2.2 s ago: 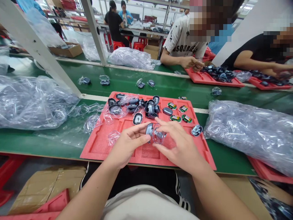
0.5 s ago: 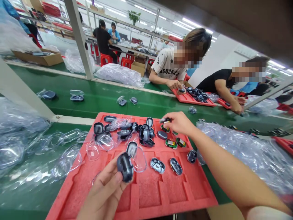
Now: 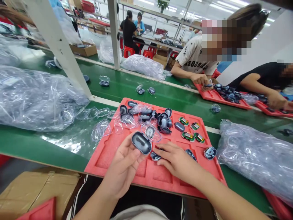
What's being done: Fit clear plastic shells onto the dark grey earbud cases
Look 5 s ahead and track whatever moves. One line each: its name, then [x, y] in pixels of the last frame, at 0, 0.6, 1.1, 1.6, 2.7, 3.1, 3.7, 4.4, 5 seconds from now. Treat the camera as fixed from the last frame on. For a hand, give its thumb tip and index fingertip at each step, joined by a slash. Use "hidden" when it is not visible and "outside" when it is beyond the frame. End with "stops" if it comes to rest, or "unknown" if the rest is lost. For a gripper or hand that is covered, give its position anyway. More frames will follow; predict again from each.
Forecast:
dark grey earbud case: [141, 143] [142, 149] [147, 149] [163, 156] [169, 157] [168, 152] [177, 157] [154, 122] [158, 93]
clear plastic shell: [149, 130] [146, 135] [152, 136] [170, 144] [180, 151] [174, 148] [179, 167] [155, 125] [158, 89]
earbud case insert with circuit board: [180, 126] [166, 159] [163, 162] [182, 165] [180, 162] [173, 152] [181, 162] [155, 120] [158, 93]
left hand: [140, 146]/[139, 134] [140, 150]/[135, 136] [144, 151]/[138, 137] [157, 156]/[151, 139] [161, 150]/[161, 143] [158, 148]/[155, 137] [156, 149]/[159, 142] [147, 132]/[142, 120] [122, 123]/[121, 117]
right hand: [159, 156]/[152, 150] [169, 156]/[163, 151] [158, 160]/[156, 158] [175, 150]/[169, 144] [169, 156]/[160, 161] [158, 150]/[160, 141] [168, 150]/[166, 143] [159, 132]/[151, 125] [159, 93]/[160, 92]

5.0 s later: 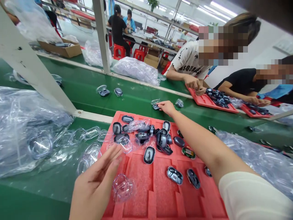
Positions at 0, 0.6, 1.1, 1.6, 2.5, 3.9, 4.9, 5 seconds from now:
dark grey earbud case: [156, 107] [157, 120] stops
clear plastic shell: [155, 102] [158, 117] stops
earbud case insert with circuit board: [156, 106] [157, 119] stops
dark grey earbud case: [161, 136] [172, 134] outside outside outside outside outside outside
clear plastic shell: [123, 187] [123, 187] [123, 190] [124, 193] [150, 185] [191, 209] [180, 195] [180, 194]
left hand: [118, 160]/[116, 147] [140, 180]/[142, 168] [163, 207]/[156, 176] outside/[102, 203] [143, 192]/[142, 184] [181, 213]/outside [171, 205]/[166, 174] [171, 204]/[166, 174]
right hand: [156, 103]/[157, 102] [170, 124]/[166, 123] [160, 176]/[151, 183] [132, 205]/[124, 188] [155, 187]/[148, 177] outside/[192, 186] [179, 201]/[182, 193] [181, 200]/[182, 194]

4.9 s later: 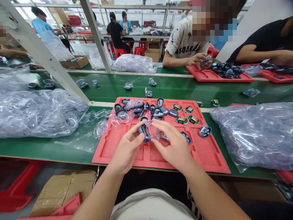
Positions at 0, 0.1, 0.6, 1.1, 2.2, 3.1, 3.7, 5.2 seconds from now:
dark grey earbud case: [145, 133] [144, 132] [143, 132] [142, 131] [145, 131] [139, 132] [142, 130] [140, 125]
clear plastic shell: [154, 131] [154, 130] [152, 130] [150, 129] [154, 127] [143, 118] [145, 119] [140, 126]
earbud case insert with circuit board: [165, 138] [165, 138] hidden hidden hidden [146, 132] [145, 131] [140, 125]
left hand: [145, 133]/[146, 121] [145, 133]/[145, 121] [144, 133]/[143, 121] [145, 134]/[142, 122] [142, 132]/[142, 123] [145, 138]/[138, 125] [144, 134]/[140, 123] [138, 123]/[137, 117]
right hand: [156, 137]/[151, 124] [157, 136]/[151, 125] [156, 137]/[148, 133] [155, 137]/[147, 134] [162, 136]/[153, 127] [156, 127]/[151, 126] [156, 128]/[146, 127] [145, 125]/[144, 119]

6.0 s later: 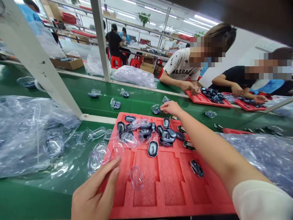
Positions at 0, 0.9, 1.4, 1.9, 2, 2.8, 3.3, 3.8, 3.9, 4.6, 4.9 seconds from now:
dark grey earbud case: [156, 111] [175, 131] stops
clear plastic shell: [155, 107] [174, 126] stops
earbud case insert with circuit board: [156, 110] [175, 129] stops
dark grey earbud case: [166, 123] [124, 155] [130, 154] [137, 156] [139, 157] [137, 181] [143, 170] [141, 170] [140, 164] [148, 162] [147, 161]
clear plastic shell: [140, 123] [140, 123] [150, 131] [163, 156] [165, 159] [174, 186] [171, 164] [173, 160] [175, 163] [166, 171] [166, 170]
left hand: [118, 171]/[119, 161] [133, 168]/[133, 153] [152, 163]/[146, 157] [164, 167]/[167, 164] [165, 170]/[170, 166] [174, 196]/[184, 209] [175, 180]/[180, 184] [163, 181]/[170, 177] [155, 177]/[166, 172] [169, 185]/[167, 164] [168, 183]/[164, 161]
right hand: [159, 108]/[160, 108] [163, 137]/[159, 136] [163, 133]/[162, 135] [182, 173]/[180, 163] [183, 176]/[182, 169] [199, 187]/[202, 200] [180, 185]/[186, 159] [186, 186]/[195, 157] [186, 181]/[194, 158] [179, 188]/[177, 185] [178, 186]/[173, 184]

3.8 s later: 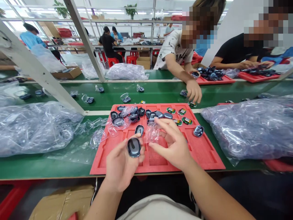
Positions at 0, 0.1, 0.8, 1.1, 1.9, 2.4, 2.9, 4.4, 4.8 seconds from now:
dark grey earbud case: [134, 147] [133, 142] [139, 140] [137, 140] [134, 140] [113, 145] [109, 141] [137, 137] [138, 139]
clear plastic shell: [152, 132] [155, 134] [146, 141] [146, 140] [142, 139] [114, 134] [109, 128] [140, 128] [140, 128]
earbud case insert with circuit board: [142, 102] [142, 102] [142, 102] [142, 102] [142, 102] [124, 102] [134, 100] [139, 137] [138, 138]
left hand: [131, 139]/[139, 137] [126, 138]/[134, 133] [134, 139]/[138, 130] [134, 139]/[136, 128] [124, 139]/[130, 137] [95, 142]/[101, 134] [95, 139]/[99, 133] [139, 142]/[136, 131] [141, 144]/[136, 131]
right hand: [152, 142]/[153, 119] [154, 141]/[152, 120] [148, 145]/[141, 140] [147, 144]/[138, 139] [141, 151]/[133, 137] [126, 101]/[125, 100] [137, 105]/[134, 104] [150, 134]/[143, 131] [148, 133]/[140, 133]

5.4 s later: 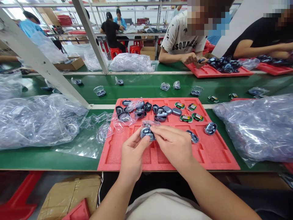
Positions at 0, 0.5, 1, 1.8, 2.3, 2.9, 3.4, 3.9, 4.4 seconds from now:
dark grey earbud case: [146, 135] [146, 131] [152, 132] [137, 121] [134, 87] [126, 92] stops
clear plastic shell: [149, 125] [147, 125] [152, 135] [135, 112] [132, 84] [124, 88] stops
earbud case insert with circuit board: [147, 133] [146, 129] [151, 133] [137, 120] [134, 86] [126, 91] stops
dark grey earbud case: [148, 107] [148, 107] [148, 107] [148, 107] [148, 107] [147, 107] [148, 104] [133, 129] [122, 136]
left hand: [149, 135]/[146, 126] [145, 131]/[143, 123] [148, 131]/[145, 124] [140, 122]/[138, 117] [104, 126]/[102, 120] [103, 134]/[107, 132] [123, 135]/[126, 130] [125, 124]/[131, 117] [114, 126]/[122, 127]
right hand: [157, 129]/[148, 130] [147, 136]/[150, 125] [153, 136]/[150, 124] [144, 122]/[141, 119] [135, 85]/[136, 85] [149, 111]/[147, 105] [147, 110]/[145, 103] [139, 134]/[124, 116] [124, 143]/[110, 132]

